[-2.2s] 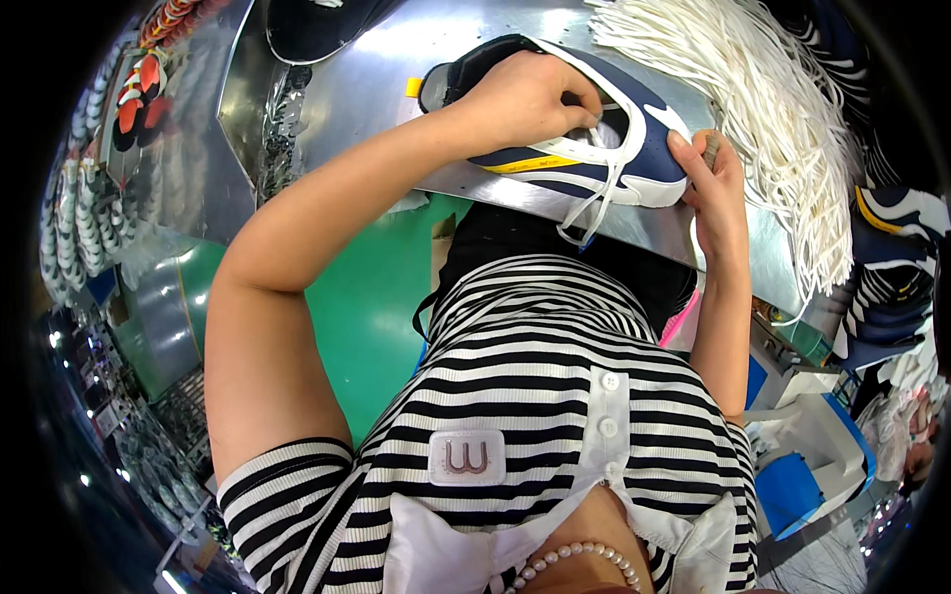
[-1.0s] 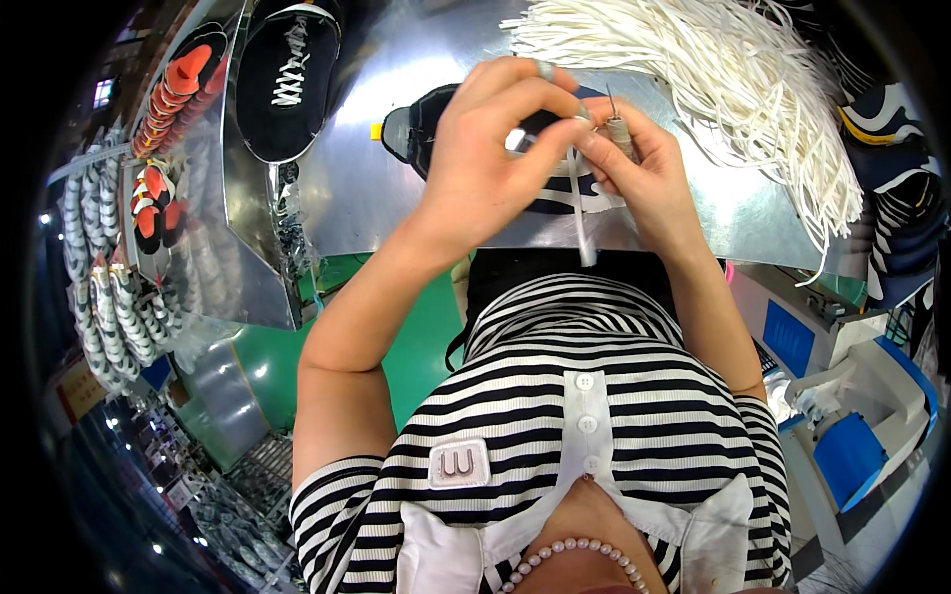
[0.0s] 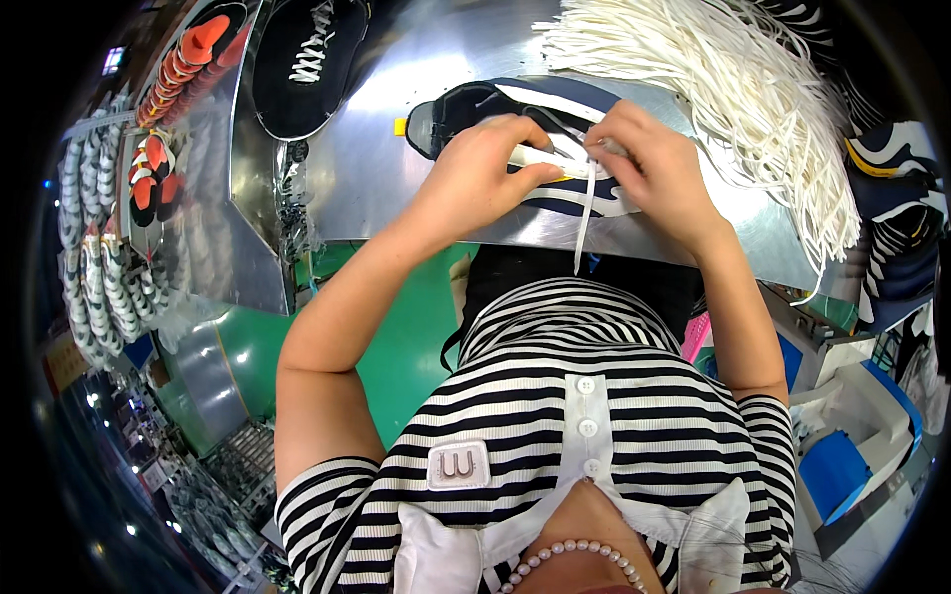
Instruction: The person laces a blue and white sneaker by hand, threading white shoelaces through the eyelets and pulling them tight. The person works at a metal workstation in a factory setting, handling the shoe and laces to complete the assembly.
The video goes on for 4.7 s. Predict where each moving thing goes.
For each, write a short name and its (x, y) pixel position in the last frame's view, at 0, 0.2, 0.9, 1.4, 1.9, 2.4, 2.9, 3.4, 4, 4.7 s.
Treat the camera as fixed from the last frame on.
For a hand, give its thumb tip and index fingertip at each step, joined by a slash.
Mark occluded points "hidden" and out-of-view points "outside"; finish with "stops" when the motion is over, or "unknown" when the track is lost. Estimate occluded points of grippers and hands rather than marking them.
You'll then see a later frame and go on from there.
navy and white sneaker upper: (553, 148) (548, 150) (547, 153) (550, 162) (557, 164) (544, 154) (545, 160) (554, 163) (545, 160) (538, 175)
white shoelace: (588, 171) (589, 166) (599, 169) (594, 175) (603, 185) (599, 173) (400, 106) (594, 178) (581, 173) (589, 219)
small lacing awl: (612, 146) (627, 149) (621, 124) (654, 163) (643, 147) (632, 132) hidden hidden hidden (603, 180)
left hand: (558, 171)/(537, 148) (563, 155)/(538, 148) (587, 142)/(572, 141) (573, 148)/(553, 139) (590, 148)/(589, 163) (575, 150)/(569, 131) (171, 222)/(204, 95) (568, 194)/(553, 171) (575, 211)/(563, 194) (560, 234)/(557, 219)
right hand: (596, 154)/(594, 138) (604, 155)/(601, 138) (588, 129)/(588, 123) (624, 150)/(622, 142) (608, 149)/(612, 145) (617, 129)/(614, 114) (614, 120)/(624, 111) (629, 196)/(630, 179) (584, 192)/(593, 184) (580, 184)/(573, 161)

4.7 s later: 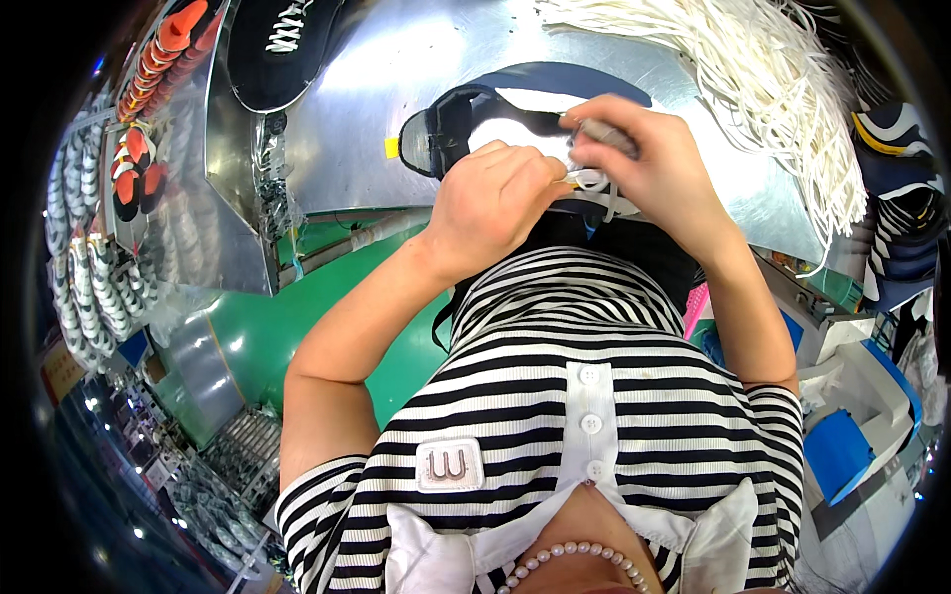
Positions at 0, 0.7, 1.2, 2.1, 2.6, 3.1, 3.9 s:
navy and white sneaker upper: (535, 131) (536, 149) (535, 146) (547, 116) (548, 65) (555, 79) (552, 95)
white shoelace: (591, 178) (580, 161) (574, 164) (586, 130) (591, 79) (607, 115) (610, 89)
small lacing awl: (606, 135) (614, 105) (621, 138) (631, 191) (683, 192) (645, 218) (661, 118)
left hand: (559, 195)/(557, 177) (548, 140)/(522, 100) (546, 146)/(534, 102) (569, 187)/(557, 134) (572, 113)/(562, 91) (578, 122)/(588, 89) (595, 131)/(560, 115)
right hand: (582, 139)/(573, 115) (591, 110)/(598, 86) (583, 140)/(598, 130) (598, 188)/(622, 172) (634, 182)/(638, 176) (607, 218)/(606, 203) (641, 116)/(649, 97)

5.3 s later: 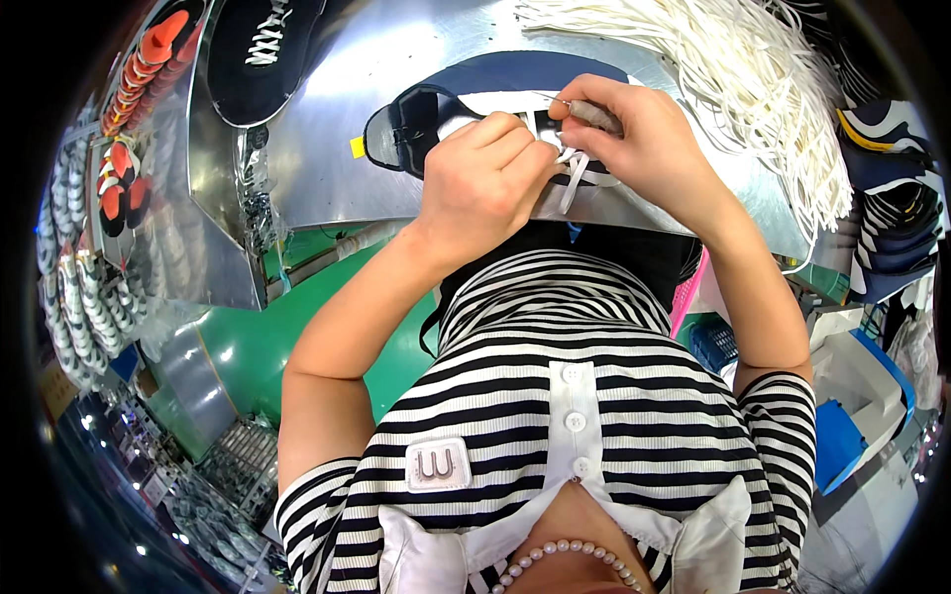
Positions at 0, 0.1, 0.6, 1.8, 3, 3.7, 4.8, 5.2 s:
navy and white sneaker upper: (513, 116) (522, 116) (500, 136) (506, 142) (526, 123) (522, 122) (528, 106) (530, 138)
white shoelace: (569, 156) (583, 126) (550, 125) (554, 166) (545, 130) (567, 118) (564, 101) (577, 138)
small lacing awl: (590, 114) (589, 106) (587, 78) hidden hidden (601, 163) (615, 107) (619, 89)
left hand: (548, 165)/(547, 155) (550, 168)/(549, 156) (535, 116)/(474, 72) (513, 141)/(489, 102) (526, 93)/(500, 64) (520, 167)/(512, 133) (548, 164)/(543, 138) (542, 190)/(521, 174)
right hand: (573, 123)/(567, 104) (595, 80)/(586, 65) (549, 89)/(546, 81) (567, 124)/(576, 113) (547, 195)/(535, 183) (558, 164)/(562, 164) (563, 147)/(570, 154) (607, 95)/(611, 88)

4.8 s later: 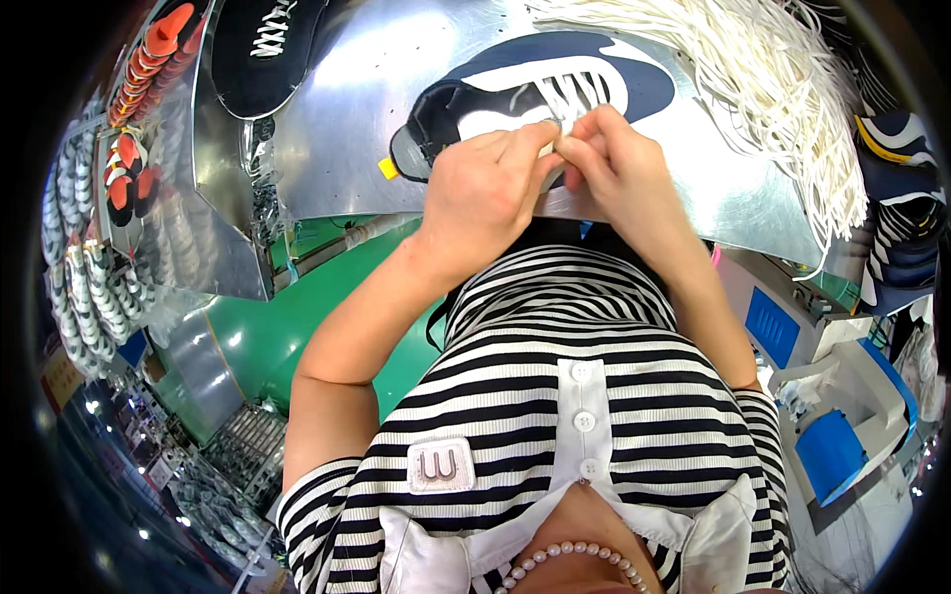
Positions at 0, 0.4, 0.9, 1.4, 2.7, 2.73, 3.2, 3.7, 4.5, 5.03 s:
navy and white sneaker upper: (535, 104) (538, 137) (507, 146) (248, 54) (258, 43) stops
navy and white sneaker upper: hidden hidden outside outside outside outside (508, 42) (553, 110) (501, 130) (534, 108)
white shoelace: (572, 99) (586, 138) (557, 114) (252, 59) (259, 39) stops
white shoelace: hidden hidden hidden hidden outside outside outside (835, 426) (602, 172) (623, 151)
small lacing awl: (625, 106) (630, 87) (614, 99) (628, 95) outside outside hidden hidden (627, 133) (663, 108)
left hand: (556, 164)/(550, 137) (549, 190)/(529, 172) (417, 203)/(441, 174) outside outside outside (492, 157)/(520, 132) (563, 100)/(547, 56) (493, 93)/(463, 112) (570, 66)/(589, 99)
right hand: (571, 146)/(578, 154) (618, 94)/(622, 86) (578, 101)/(578, 84) (602, 92)/(600, 84) outside outside outside unknown

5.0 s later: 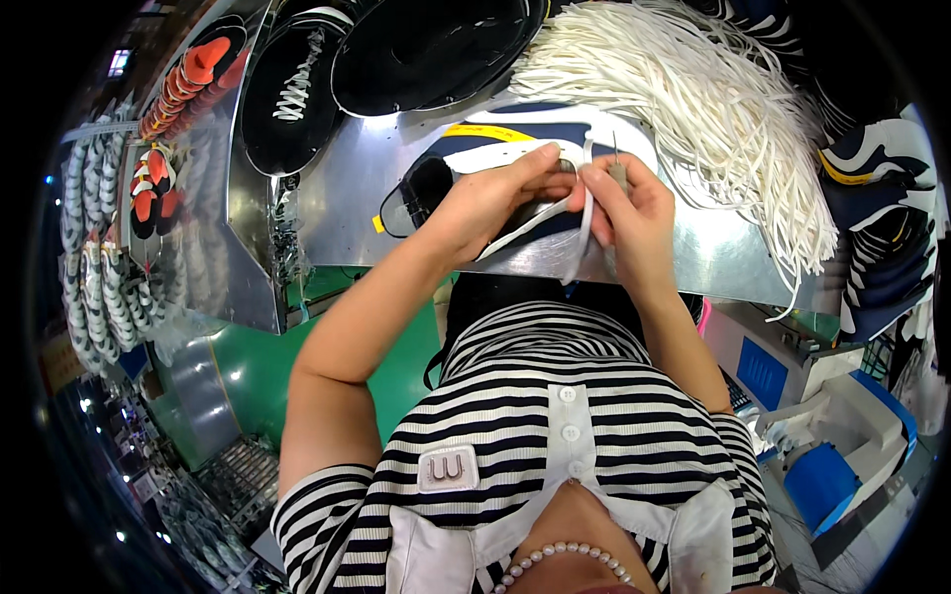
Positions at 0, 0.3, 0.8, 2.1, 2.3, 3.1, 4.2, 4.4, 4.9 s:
navy and white sneaker upper: (520, 178) (517, 173) (519, 186) (513, 181) (509, 169) (499, 126) (519, 184) stops
white shoelace: (584, 215) (590, 228) (594, 253) (562, 243) (557, 231) (627, 229) (577, 187) (577, 187) (569, 190)
small lacing awl: (618, 175) (613, 185) (612, 207) (653, 168) (650, 148) (636, 331) (634, 216) (629, 215) (642, 203)
left hand: (543, 144)/(564, 170) (561, 175)/(569, 169) (558, 192)/(566, 179) (532, 176)/(542, 177) (533, 172)/(538, 180) (510, 177)/(501, 149) (564, 177)/(548, 173) (565, 177)/(548, 171) (554, 198)/(553, 177)
right hand: (588, 169)/(581, 176) (585, 180)/(579, 188) (579, 201)/(579, 210) (609, 183)/(631, 148) (597, 159)/(620, 132) (611, 330)/(614, 322) (598, 202)/(605, 203) (596, 204)/(604, 204) (580, 200)/(593, 199)

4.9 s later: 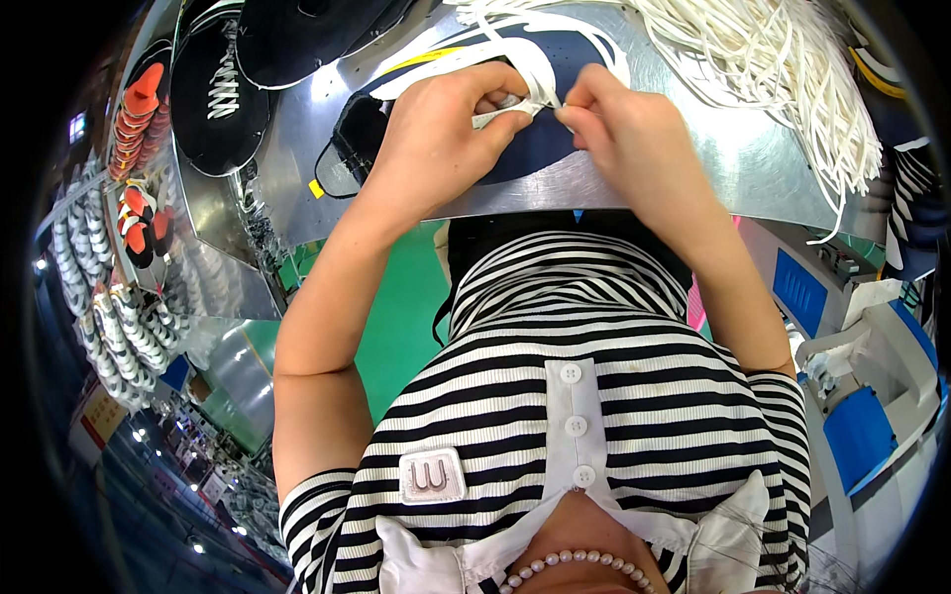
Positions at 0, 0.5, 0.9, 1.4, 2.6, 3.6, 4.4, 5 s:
navy and white sneaker upper: (490, 104) (470, 111) (475, 96) (501, 100) (548, 101) (519, 116) (517, 112) (490, 123)
white shoelace: (544, 101) (549, 152) (548, 127) (561, 132) (577, 137) (577, 114) (573, 118) (564, 138)
small lacing awl: (642, 105) (657, 89) (668, 76) (661, 67) (697, 68) (624, 85) hidden hidden
left hand: (526, 114)/(521, 89) (504, 176)/(517, 161) (515, 112)/(508, 114) (523, 93)/(526, 90) (515, 86)/(512, 68) (559, 63)/(548, 76) (553, 106)/(552, 127) (541, 120)/(532, 96)
right hand: (561, 111)/(578, 107) (719, 70)/(705, 56) (648, 40)/(646, 34) (607, 61)/(639, 53) (641, 73)/(693, 42) (579, 91)/(596, 57) (576, 95)/(588, 68) (569, 66)/(571, 50)

